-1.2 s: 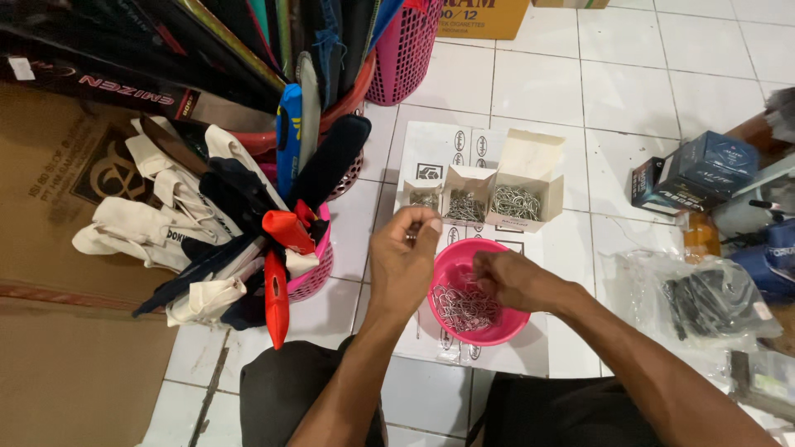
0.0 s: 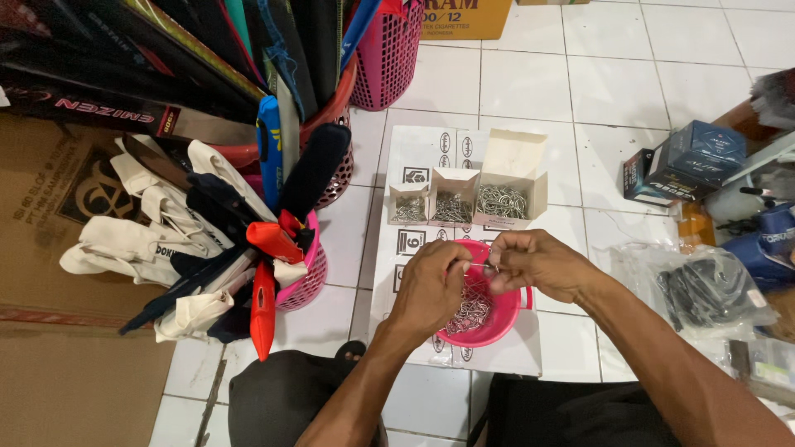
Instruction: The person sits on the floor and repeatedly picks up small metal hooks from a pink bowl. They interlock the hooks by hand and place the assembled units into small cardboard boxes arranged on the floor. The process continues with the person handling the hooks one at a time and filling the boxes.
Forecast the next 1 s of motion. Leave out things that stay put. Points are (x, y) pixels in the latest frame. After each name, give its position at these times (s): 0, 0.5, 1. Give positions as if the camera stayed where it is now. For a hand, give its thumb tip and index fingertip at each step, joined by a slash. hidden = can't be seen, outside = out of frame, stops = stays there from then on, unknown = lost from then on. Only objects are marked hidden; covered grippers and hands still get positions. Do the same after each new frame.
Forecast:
small metal hook: (473, 263) (469, 267) (448, 253)
small metal hook: (489, 266) (477, 274) (473, 267)
right hand: (490, 259)/(490, 265) (486, 277)/(478, 280) (479, 281)/(475, 279)

